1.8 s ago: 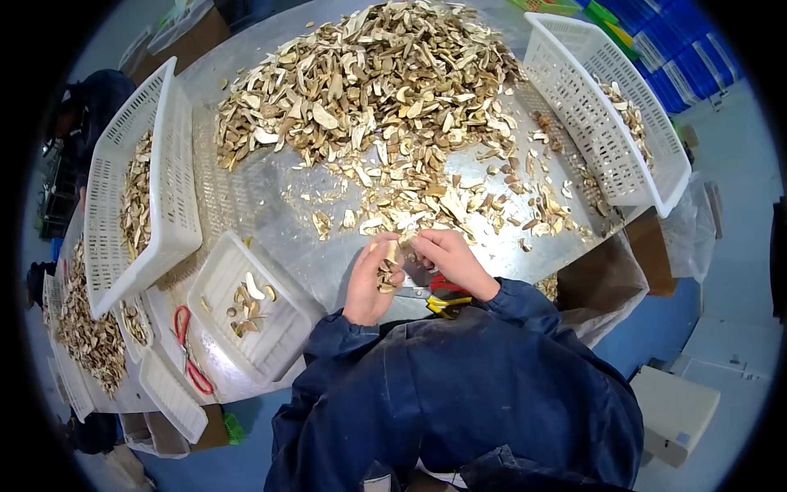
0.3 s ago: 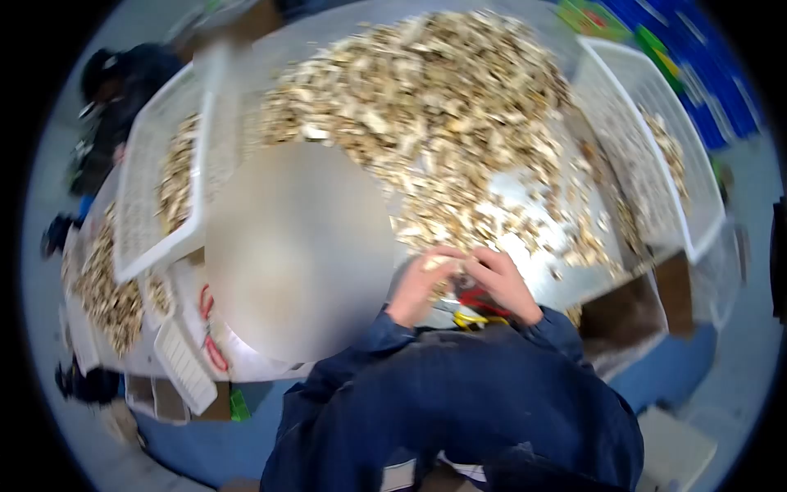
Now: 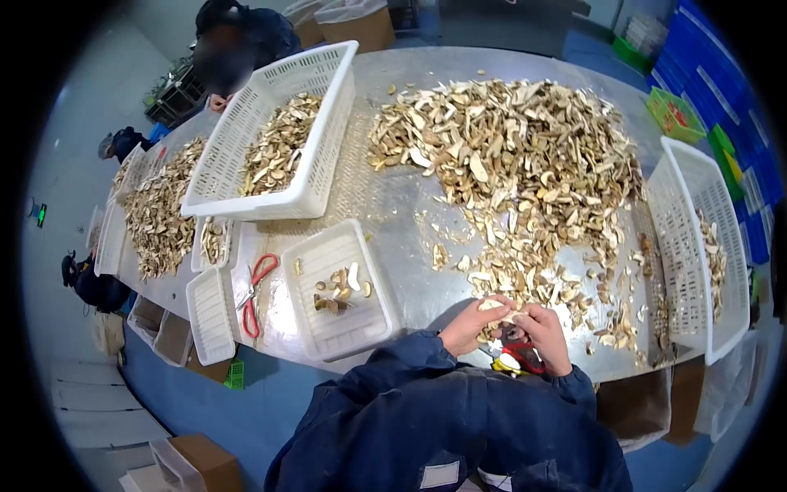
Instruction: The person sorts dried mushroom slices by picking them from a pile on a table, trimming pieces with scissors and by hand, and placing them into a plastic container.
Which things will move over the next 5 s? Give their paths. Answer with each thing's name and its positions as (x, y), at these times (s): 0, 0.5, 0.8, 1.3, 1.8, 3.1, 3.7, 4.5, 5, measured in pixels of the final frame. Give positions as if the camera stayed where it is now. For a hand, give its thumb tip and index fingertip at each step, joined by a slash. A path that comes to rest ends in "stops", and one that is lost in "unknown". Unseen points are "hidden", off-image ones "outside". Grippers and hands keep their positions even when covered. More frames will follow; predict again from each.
handful of dried mushroom slices: (496, 317) (493, 311) (495, 317) (460, 331) (337, 293) stops
small bunch of dried mushroom slices: hidden hidden hidden hidden hidden hidden (490, 305) (485, 321) (495, 328)
left hand: (506, 307)/(511, 307) (499, 301)/(505, 299) (498, 301)/(506, 301) (459, 310)/(465, 314) (384, 302)/(371, 271) (483, 299)/(484, 301) (497, 308)/(507, 299) (493, 303)/(503, 309) (503, 316)/(506, 325)
right hand: (518, 316)/(518, 326) (513, 318)/(513, 321) (521, 313)/(519, 320) (505, 308)/(503, 317) (562, 286)/(562, 283) (544, 281)/(547, 276) (501, 310)/(492, 312) (534, 334)/(526, 334) (566, 295)/(567, 290)

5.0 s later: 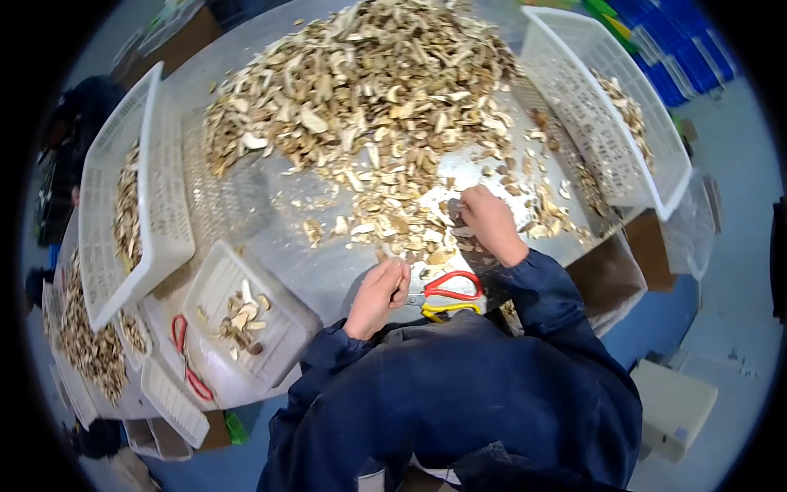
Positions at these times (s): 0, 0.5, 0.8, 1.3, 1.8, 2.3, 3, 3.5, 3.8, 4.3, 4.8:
scissors with red and yellow handles: (437, 296) (429, 302) (425, 298) (529, 273) (499, 270) (460, 282) (454, 299) (455, 306) (461, 293) (451, 290) (430, 304)
small bunch of dried mushroom slices: (398, 283) (379, 280) (347, 296) (448, 192) (454, 212) (429, 254) (407, 266) (340, 288) (349, 230) (383, 250) (375, 276)
left hand: (401, 267)/(410, 273) (384, 280)/(392, 269) (338, 279)/(349, 279) (450, 201)/(442, 187) (460, 207)/(464, 203) (421, 256)/(412, 275) (415, 274)/(408, 288) (334, 273)/(341, 268) (362, 230)/(360, 227) (383, 229)/(386, 221) (372, 256)/(368, 257)
right hand: (467, 208)/(466, 202) (452, 299)/(436, 276) (456, 309)/(438, 282) (526, 284)/(517, 259) (494, 287)/(510, 257) (465, 306)/(475, 263) (453, 322)/(462, 294) (454, 314)/(467, 303) (464, 309)/(478, 299) (448, 310)/(461, 294) (442, 309)/(447, 292)

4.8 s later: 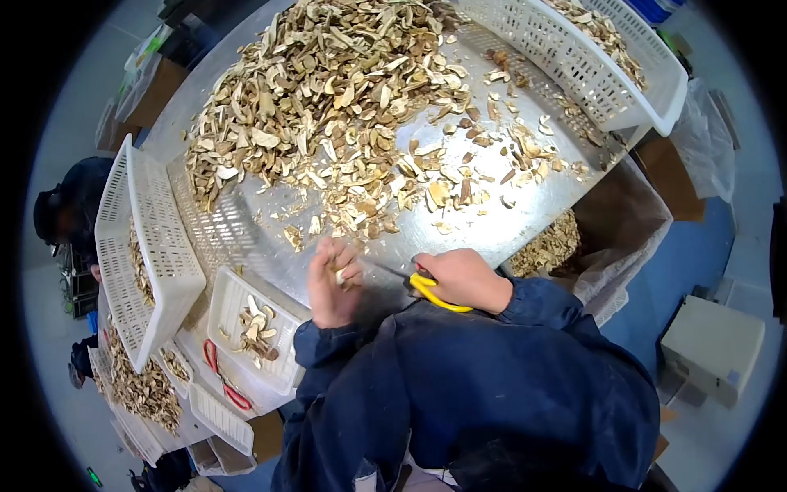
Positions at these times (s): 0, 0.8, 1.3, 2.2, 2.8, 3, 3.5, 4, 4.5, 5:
small bunch of dried mushroom slices: (338, 268) (403, 227) (441, 204) (409, 248) (427, 228) (430, 234) (375, 256) (348, 262) (344, 274) (373, 271)
left hand: (330, 249)/(328, 251) (416, 205)/(413, 197) (447, 206)/(442, 203) (416, 223)/(422, 213) (437, 222)/(439, 218) (435, 227)/(439, 226) (378, 229)/(384, 231) (341, 239)/(342, 224) (334, 244)/(339, 240) (372, 243)/(376, 235)
right hand: (421, 285)/(424, 267) (511, 175)/(514, 170) (472, 209)/(476, 206) (477, 192)/(488, 191) (450, 219)/(455, 236) (443, 227)/(449, 237) (508, 179)/(514, 167) (544, 200)/(546, 195) (527, 118)/(526, 107) (396, 196)/(403, 197)

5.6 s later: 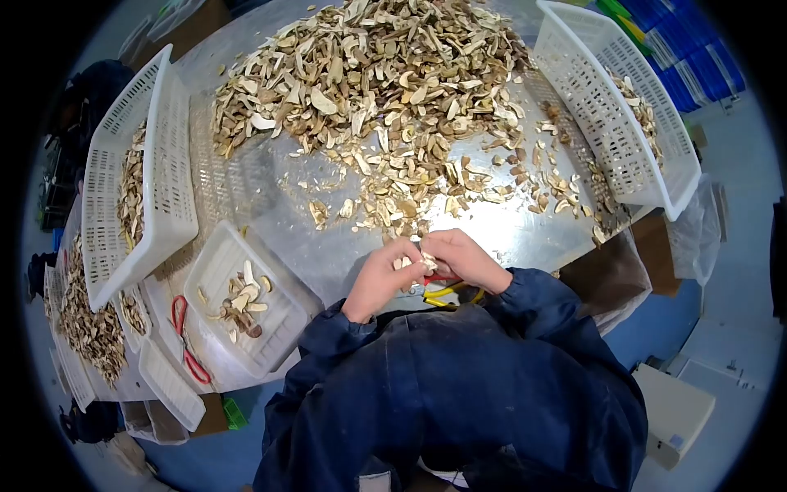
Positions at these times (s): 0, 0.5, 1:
small bunch of dried mushroom slices: (412, 263) (375, 268) (379, 267)
left hand: (422, 269)/(419, 265) (375, 239)/(381, 239) (377, 230)/(391, 230)
right hand: (425, 241)/(429, 254) (474, 211)/(475, 208) (433, 153)/(446, 155)

